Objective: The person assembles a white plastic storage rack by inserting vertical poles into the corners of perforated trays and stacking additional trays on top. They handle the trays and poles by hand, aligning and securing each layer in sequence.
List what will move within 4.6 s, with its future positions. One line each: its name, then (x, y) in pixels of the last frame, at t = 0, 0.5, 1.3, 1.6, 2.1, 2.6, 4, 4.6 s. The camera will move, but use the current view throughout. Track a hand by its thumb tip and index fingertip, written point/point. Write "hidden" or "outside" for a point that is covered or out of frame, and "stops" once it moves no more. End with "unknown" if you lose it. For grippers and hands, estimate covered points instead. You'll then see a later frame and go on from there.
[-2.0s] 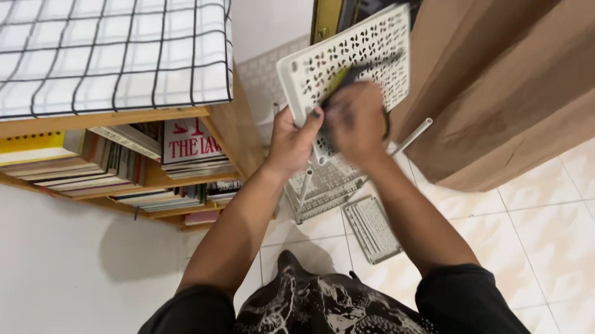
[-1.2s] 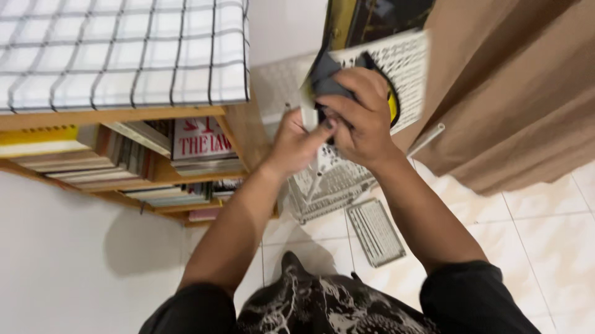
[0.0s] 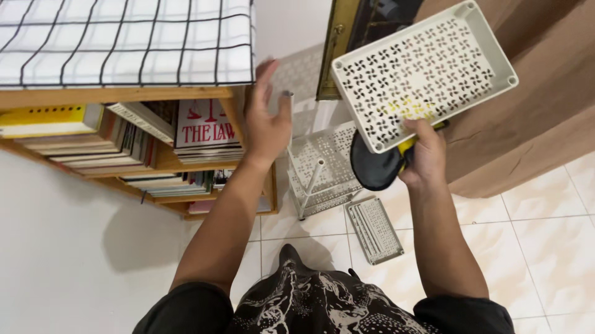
white perforated plastic tray: (420, 78) (370, 93) (373, 98) (374, 104) (374, 102) (362, 90) (353, 89) (342, 88)
black and yellow cloth: (386, 158) (347, 169) (342, 178) (339, 183) (362, 167) (330, 146) stops
white plastic rack with poles: (325, 169) (325, 169) (325, 169) (325, 169) (325, 169) (325, 169) (308, 155) (309, 162)
left hand: (295, 94)/(286, 65) (294, 108)/(295, 91) (293, 111)/(295, 89) (297, 101)/(304, 84) (294, 93)/(309, 86) (285, 82)/(299, 74) (291, 104)/(295, 90) (299, 122)/(307, 144)
right hand: (406, 121)/(402, 102) (378, 118)/(368, 107) (372, 127)/(372, 116) (372, 134)/(373, 121) (388, 142)/(384, 134) (328, 176)/(324, 150) (361, 137)/(341, 143) (382, 128)/(365, 139)

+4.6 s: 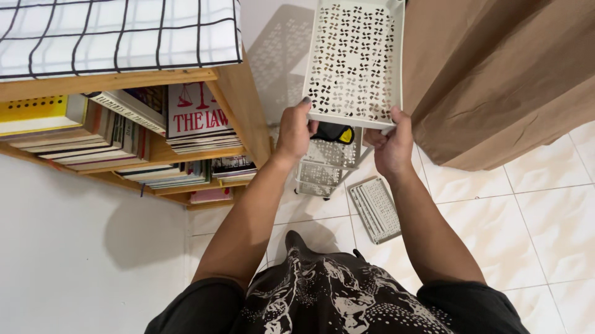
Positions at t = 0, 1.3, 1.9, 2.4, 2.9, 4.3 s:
white perforated plastic tray: (354, 61) (375, 75) (372, 66) (359, 53) (340, 56) (338, 59)
white plastic rack with poles: (327, 158) (343, 167) (360, 153) (350, 149) (342, 151) (334, 143)
left hand: (305, 100)/(312, 125) (300, 102)/(304, 122) (311, 68)/(288, 38) (296, 98)/(317, 90) (411, 111)/(434, 70) (479, 91)/(465, 55)
right hand: (396, 109)/(377, 120) (470, 65)/(471, 55) (463, 54)/(447, 54) (425, 99)/(418, 90) (401, 107)/(400, 93) (380, 139)/(371, 122)

